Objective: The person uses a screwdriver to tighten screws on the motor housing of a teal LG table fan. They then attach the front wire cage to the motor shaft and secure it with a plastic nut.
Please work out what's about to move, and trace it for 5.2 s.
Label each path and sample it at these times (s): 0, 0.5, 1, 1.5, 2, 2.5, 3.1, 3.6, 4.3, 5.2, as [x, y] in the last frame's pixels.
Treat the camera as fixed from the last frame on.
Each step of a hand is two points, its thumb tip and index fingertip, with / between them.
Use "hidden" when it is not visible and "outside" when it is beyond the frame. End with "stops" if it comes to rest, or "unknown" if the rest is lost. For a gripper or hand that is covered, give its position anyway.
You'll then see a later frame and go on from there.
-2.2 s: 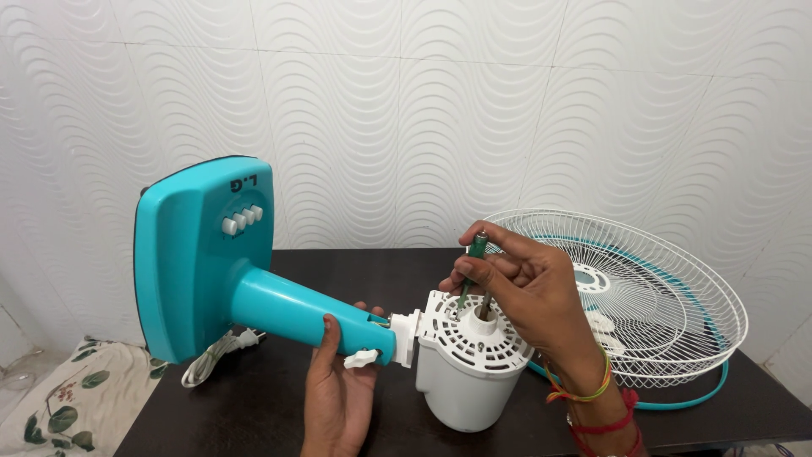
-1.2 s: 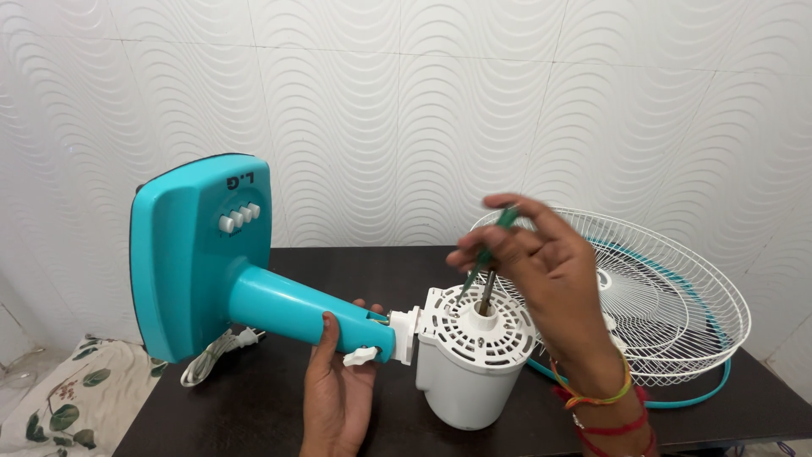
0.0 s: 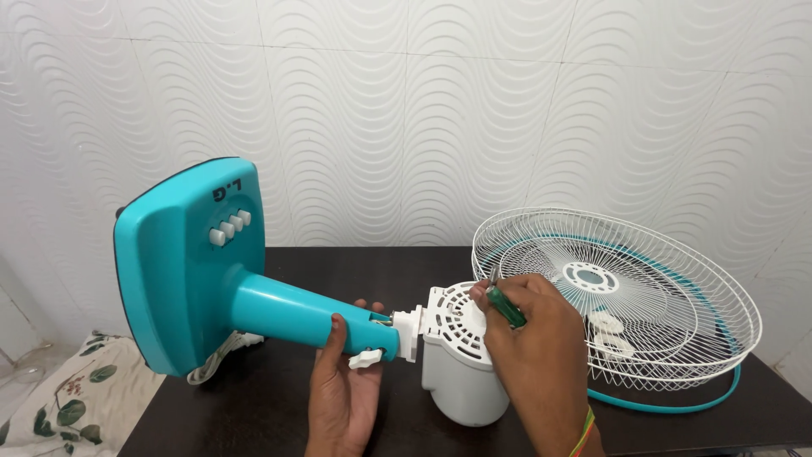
teal table fan with white motor housing: [320, 321] [320, 314] [345, 302] [357, 276] [371, 269] [365, 274] [348, 286] [346, 285] [352, 281] [337, 282]
green screwdriver: [504, 306] [506, 277] [527, 226] [490, 174] [411, 186] [407, 186] [388, 217] [413, 227] [454, 230] [479, 253]
bundled white power cord with plug: [218, 358] [218, 358] [218, 358] [218, 358] [218, 358] [218, 358] [328, 302] [308, 299] [294, 264] [283, 315]
left hand: [336, 318]/[341, 310] [336, 306]/[372, 297] [368, 289]/[396, 284] [345, 259]/[404, 227] [350, 264]/[409, 208] [348, 287]/[391, 307] [331, 314]/[340, 298] [315, 304]/[321, 289] [296, 288]/[308, 259] [343, 252]/[319, 213]
right hand: [479, 294]/[482, 292] [486, 264]/[484, 244] [500, 206]/[507, 186] [494, 152]/[480, 127] [394, 149]/[388, 142] [391, 150]/[378, 143] [361, 185]/[349, 179] [385, 195]/[361, 196] [423, 191]/[393, 191] [402, 218]/[400, 178]

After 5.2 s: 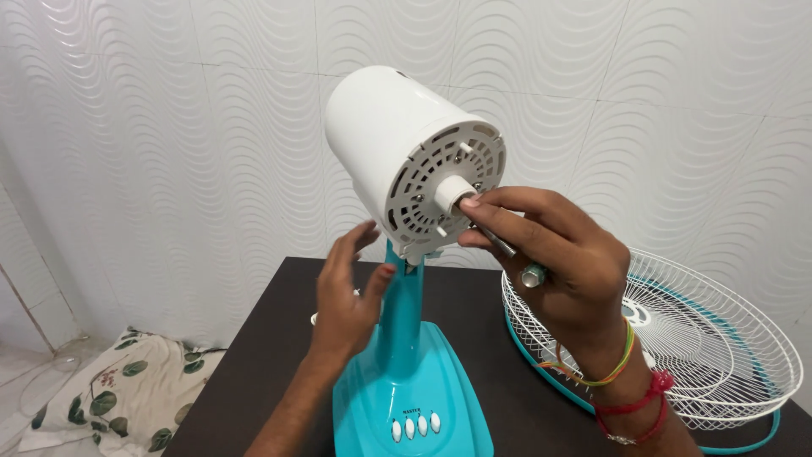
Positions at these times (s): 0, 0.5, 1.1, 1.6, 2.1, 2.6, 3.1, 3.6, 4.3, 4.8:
teal table fan with white motor housing: [402, 289] [403, 285] [409, 277] [412, 275] [409, 278] stops
green screwdriver: [534, 274] [523, 268] [497, 218] [495, 211] [533, 259] [530, 232] [523, 257] [466, 271] [455, 271] [454, 266]
left hand: [395, 265]/[372, 227] [430, 243]/[420, 212] [424, 214]/[419, 200] [423, 215]/[422, 214] [414, 221]/[421, 238] [422, 231]/[421, 221] [435, 233]/[419, 207] [455, 227]/[452, 223] [462, 215]/[453, 210] [463, 215]/[450, 216]
right hand: [462, 237]/[468, 202] [464, 229]/[464, 205] [472, 200]/[453, 165] [471, 194]/[451, 161] [447, 231]/[475, 182] [470, 201]/[479, 167] [482, 223]/[494, 213] [444, 266]/[434, 242] [439, 263]/[428, 234] [434, 252]/[424, 237]

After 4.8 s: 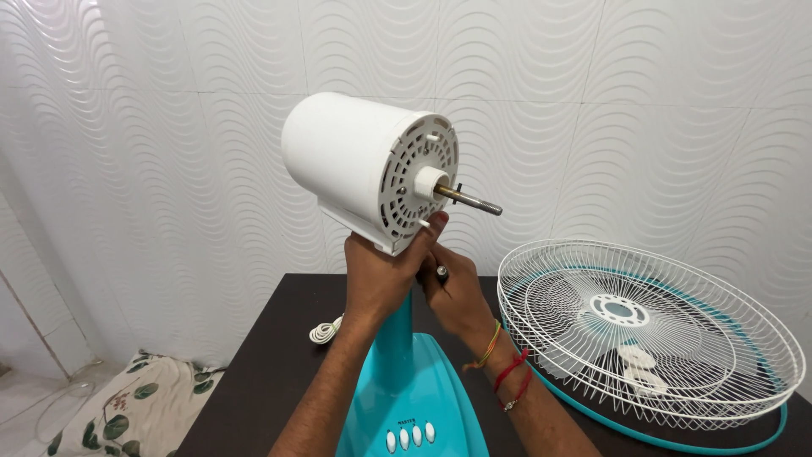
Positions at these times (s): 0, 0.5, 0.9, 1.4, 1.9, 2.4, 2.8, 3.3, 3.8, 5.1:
green screwdriver: [441, 273] [444, 271] [441, 268] [440, 260] [447, 257] [440, 303] [473, 265] [461, 266] [457, 270] [447, 262]
left hand: [441, 223]/[430, 224] [445, 227]/[434, 231] [442, 227]/[431, 233] [441, 227]/[430, 235] [438, 231]/[436, 223] [441, 231]/[434, 222] [442, 227]/[437, 223] [441, 226]/[431, 225] [437, 221]/[432, 222] [409, 225]/[407, 215]
right hand: [421, 260]/[410, 246] [426, 262]/[415, 260] [425, 264]/[417, 263] [424, 260]/[425, 276] [427, 276]/[419, 254] [435, 277]/[418, 245] [441, 243]/[428, 268] [421, 262]/[414, 263] [418, 265]/[414, 254] [422, 239]/[433, 287]

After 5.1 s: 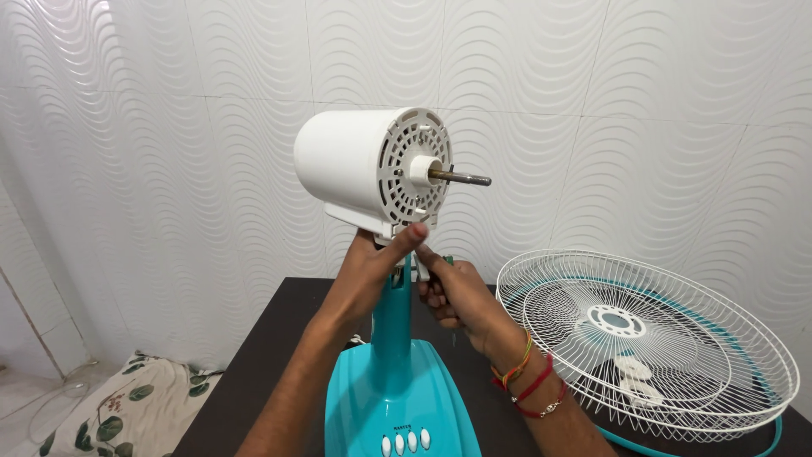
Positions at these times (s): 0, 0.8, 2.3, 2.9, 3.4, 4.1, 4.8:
green screwdriver: [448, 267] [444, 273] [442, 298] [446, 274] [539, 267] [513, 201] [499, 175]
left hand: [413, 229]/[410, 220] [378, 200]/[317, 166] [427, 240]/[365, 177] [429, 238]/[358, 165] [437, 227]/[343, 171] [450, 224]/[353, 172] [447, 223]/[350, 171]
right hand: [424, 244]/[434, 291] [418, 249]/[422, 290] [423, 275]/[419, 261] [422, 250]/[423, 286] [518, 226]/[503, 261] [493, 201]/[501, 176] [496, 187]/[502, 152]

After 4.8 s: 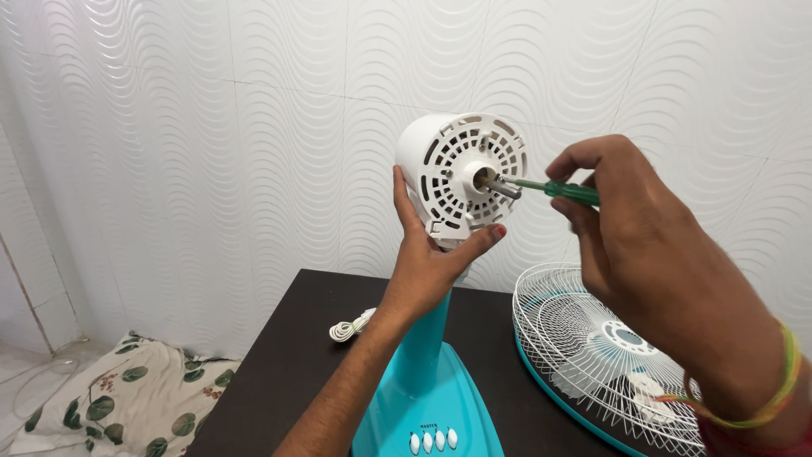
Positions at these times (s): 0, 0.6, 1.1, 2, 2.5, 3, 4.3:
green screwdriver: [561, 190] [571, 191] [565, 194] [554, 203] [558, 195] [548, 226] hidden
left hand: [491, 232]/[394, 172] [493, 235]/[394, 175] [493, 235]/[394, 175] [490, 235]/[395, 176] [488, 236]/[391, 177] [486, 236]/[387, 178] [487, 280]/[461, 259]
right hand: [556, 202]/[566, 169] [549, 182]/[585, 176] [589, 188]/[581, 166] [575, 211]/[596, 187] [577, 202]/[611, 184] [541, 225]/[579, 245] [781, 219]/[742, 226]

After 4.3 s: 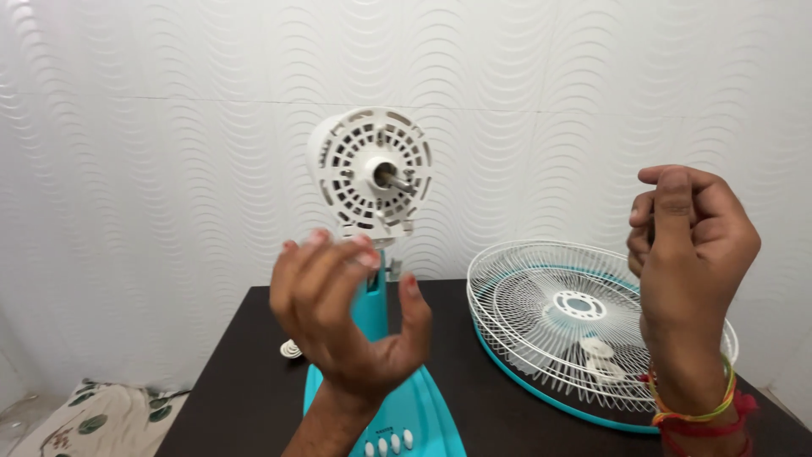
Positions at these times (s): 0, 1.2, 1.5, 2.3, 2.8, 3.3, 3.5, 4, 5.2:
green screwdriver: hidden [736, 361] [731, 366] [737, 358] [763, 362] [797, 357] [788, 353] [764, 347] [589, 307]
white wire fan cage: [586, 311] [583, 312] [583, 312] [583, 311] [591, 292] [626, 219] [638, 199] [629, 166] [392, 156]
left hand: [407, 271]/[368, 254] [507, 329]/[455, 328] [512, 344]/[474, 321] [503, 342]/[478, 337] [502, 334]/[473, 320] [512, 295]/[480, 261] [524, 283]/[492, 239] [476, 296]/[446, 242] [146, 330]/[154, 352]
right hand: [671, 173]/[643, 183] [690, 358]/[727, 394] [705, 373]/[726, 394] [728, 373]/[730, 387] [746, 359]/[742, 372] [772, 337]/[767, 333] [756, 331]/[768, 323] [732, 319]/[740, 301] [565, 274]/[584, 248]

